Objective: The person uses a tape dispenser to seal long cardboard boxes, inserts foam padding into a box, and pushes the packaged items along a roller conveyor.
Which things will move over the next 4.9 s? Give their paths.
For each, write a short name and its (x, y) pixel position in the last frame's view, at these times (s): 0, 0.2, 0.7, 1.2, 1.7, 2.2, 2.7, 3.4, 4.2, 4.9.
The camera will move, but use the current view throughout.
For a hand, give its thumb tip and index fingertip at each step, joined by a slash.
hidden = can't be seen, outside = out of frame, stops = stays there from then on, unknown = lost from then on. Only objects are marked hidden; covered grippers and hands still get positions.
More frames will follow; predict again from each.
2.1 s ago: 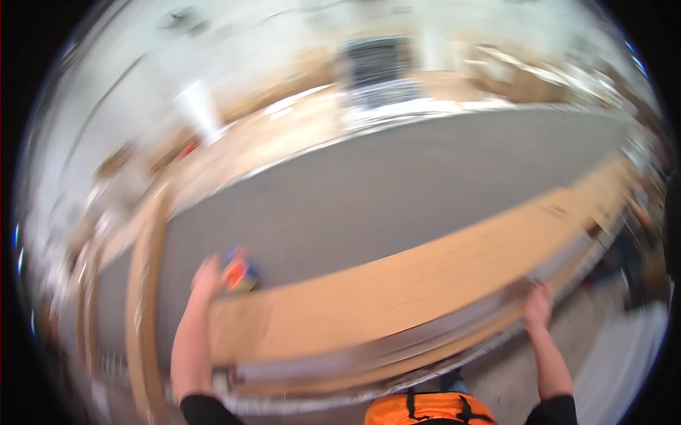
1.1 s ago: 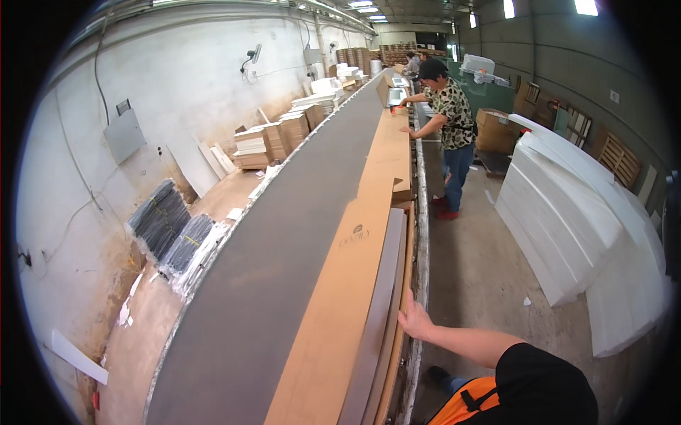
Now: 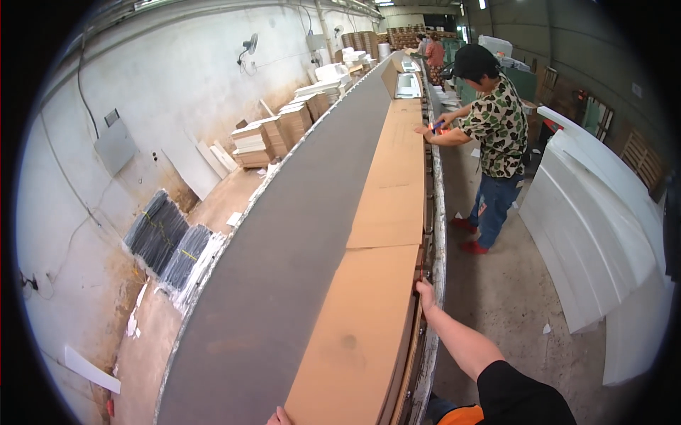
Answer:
long DOZILY cardboard box: (346, 377) (348, 391) outside outside outside outside outside outside hidden outside
left hand: (283, 408)/(281, 415) outside outside outside outside outside outside outside unknown
right hand: (416, 285)/(410, 280) (418, 322)/(411, 315) (418, 377)/(426, 358) (400, 411)/(388, 393) (378, 418)/(368, 408) outside/(363, 421) outside outside outside outside

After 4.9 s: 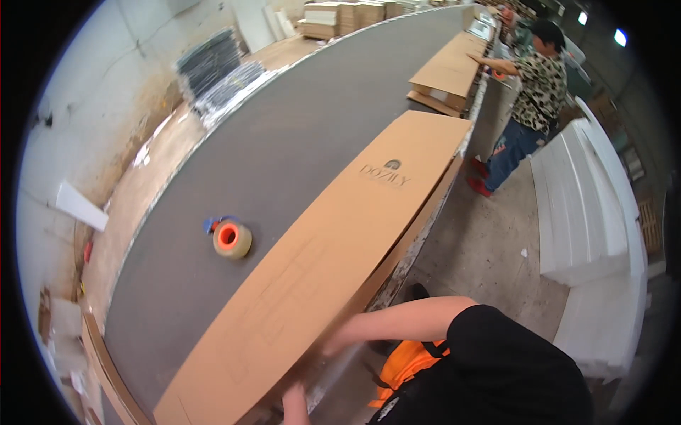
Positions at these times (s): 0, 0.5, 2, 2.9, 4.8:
long DOZILY cardboard box: (319, 260) (339, 236) (358, 242) (365, 259) (293, 359)
blue and orange tape dispenser: (230, 237) (230, 237) (230, 237) (230, 237) (202, 275)
left hand: (283, 381)/(271, 378) (351, 350)/(343, 339) (370, 306)/(343, 271) (303, 226)/(292, 243) (430, 285)/(436, 266)
right hand: (324, 353)/(323, 346) (379, 224)/(369, 208) (439, 221)/(436, 214) (410, 262)/(401, 257) (197, 272)/(199, 249)

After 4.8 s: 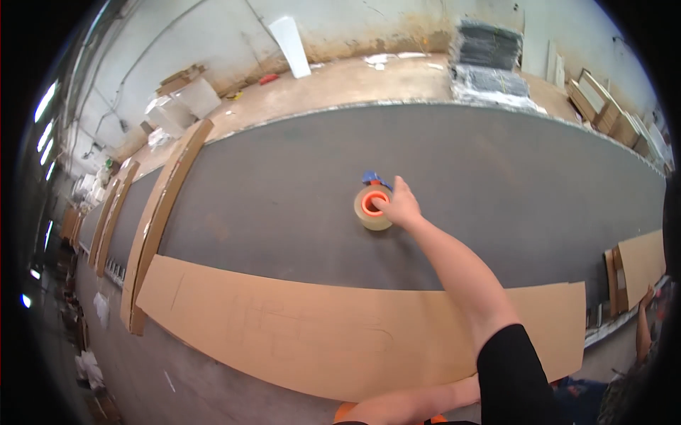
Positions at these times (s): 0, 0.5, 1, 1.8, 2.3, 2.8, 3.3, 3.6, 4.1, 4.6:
long DOZILY cardboard box: (356, 335) (405, 343) (419, 353) (431, 346) (474, 354) (479, 331) (452, 326) (449, 331) (475, 330) (435, 331)
blue and orange tape dispenser: (375, 204) (528, 240) (520, 307) (520, 307) (520, 307) (520, 307) (605, 328) (578, 360) (533, 375) (557, 390)
left hand: (500, 404)/(518, 397) (484, 394)/(514, 378) (478, 394)/(507, 380) (496, 387)/(514, 375) (513, 383)/(519, 379) (538, 369)/(547, 360) (537, 365)/(552, 352) (539, 365)/(547, 350) (547, 366)/(565, 337) (488, 374)/(505, 331)
right hand: (378, 199)/(397, 185) (542, 242)/(552, 236) (550, 315)/(554, 307) (521, 282)/(519, 281) (539, 277)/(538, 274) (561, 271)/(562, 258) (607, 322)/(609, 289) (582, 358)/(582, 331) (531, 393)/(536, 374) (563, 395)/(578, 358)

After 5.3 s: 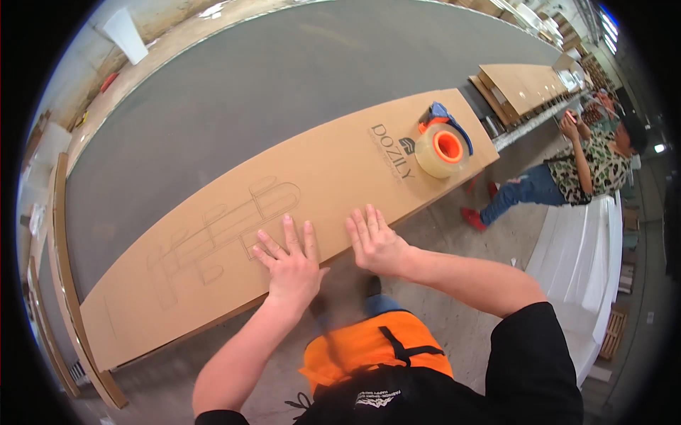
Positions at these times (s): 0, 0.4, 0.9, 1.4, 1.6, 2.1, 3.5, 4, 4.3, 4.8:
long DOZILY cardboard box: (282, 212) (291, 202) (289, 233) (259, 238) (246, 240) (256, 243) (265, 232) (261, 212) (230, 232) (230, 232)
blue and orange tape dispenser: (443, 146) (443, 146) (443, 146) (443, 146) (443, 146) (443, 146) (379, 304) (369, 315) (427, 304) (303, 219)
left hand: (325, 269)/(304, 225) (297, 230)/(290, 188) (262, 146)/(245, 162) (256, 178)/(246, 172) (324, 268)/(317, 215) (311, 299)/(310, 258) (309, 291)/(314, 266) (356, 268)/(350, 226) (355, 249)/(351, 214) (189, 376)/(163, 381)
right hand: (362, 242)/(353, 219) (347, 250)/(353, 240) (340, 265)/(339, 261) (337, 291)/(329, 274) (331, 300)/(324, 285) (447, 159)/(463, 132) (384, 323)/(371, 294) (370, 336)/(373, 311) (444, 315)/(451, 258) (305, 206)/(301, 166)

